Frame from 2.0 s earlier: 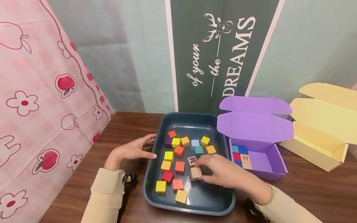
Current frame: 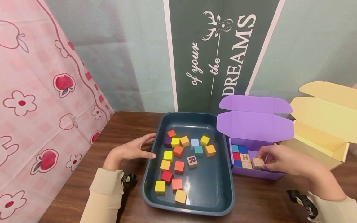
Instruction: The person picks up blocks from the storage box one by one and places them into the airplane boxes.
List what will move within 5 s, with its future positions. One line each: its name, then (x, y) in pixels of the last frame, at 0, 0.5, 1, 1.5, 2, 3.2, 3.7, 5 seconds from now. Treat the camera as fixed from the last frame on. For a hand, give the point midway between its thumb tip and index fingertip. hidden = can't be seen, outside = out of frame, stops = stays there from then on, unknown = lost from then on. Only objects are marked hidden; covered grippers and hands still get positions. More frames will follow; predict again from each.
wooden block with letter R: (192, 162) (192, 162) (192, 162) (192, 162) (192, 162) (195, 164) (208, 158) (255, 147)
right hand: (266, 167) (263, 169) (256, 155) (215, 159) (198, 162) (199, 166) (213, 160) (261, 151)

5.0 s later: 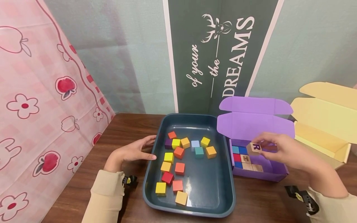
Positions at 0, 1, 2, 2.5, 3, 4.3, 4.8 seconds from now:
wooden block with letter R: (255, 148) (255, 160) hidden hidden hidden (255, 160) (255, 160)
yellow-orange block: (211, 152) (211, 152) (211, 152) (210, 152) (211, 154) (232, 145) (251, 146)
right hand: (262, 152) (259, 164) (220, 151) (214, 154) (215, 156) (239, 147) (258, 148)

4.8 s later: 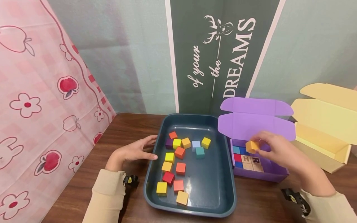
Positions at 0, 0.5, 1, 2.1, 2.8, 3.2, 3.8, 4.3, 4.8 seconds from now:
red-orange block: (178, 186) (178, 186) (178, 186) (178, 186) (178, 186) (179, 186) (188, 188) (195, 177) (227, 158)
right hand: (259, 149) (262, 154) (259, 155) (238, 153) (189, 189) (183, 193) (189, 194) (196, 182) (230, 162)

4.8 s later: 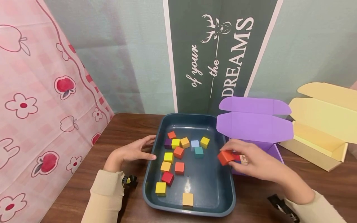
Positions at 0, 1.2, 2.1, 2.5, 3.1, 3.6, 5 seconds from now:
red-orange block: (226, 157) (266, 164) (267, 170) stops
yellow-orange block: (188, 199) (188, 199) (188, 199) (188, 199) (188, 199) (188, 199) (214, 174)
right hand: (229, 161) (271, 170) (266, 166) (244, 167) (196, 195) (191, 203) (217, 176)

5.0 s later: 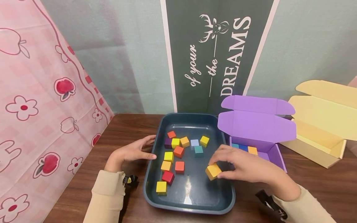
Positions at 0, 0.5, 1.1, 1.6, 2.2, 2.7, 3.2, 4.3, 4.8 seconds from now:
yellow-orange block: (213, 172) (240, 153) (265, 153) (264, 158) stops
right hand: (217, 175) (248, 157) (271, 157) (268, 162) (266, 163) (237, 151) (206, 152) (200, 155) (206, 156)

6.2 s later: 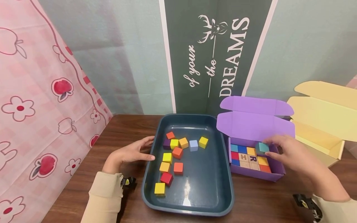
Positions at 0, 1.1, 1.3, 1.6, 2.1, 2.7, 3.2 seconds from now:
purple cardboard box: (255, 142) (255, 142) (255, 142) (255, 142) (255, 142) (249, 134) (245, 125)
right hand: (270, 151) (270, 155) (278, 155) (280, 158) (276, 158) (269, 149) (263, 138)

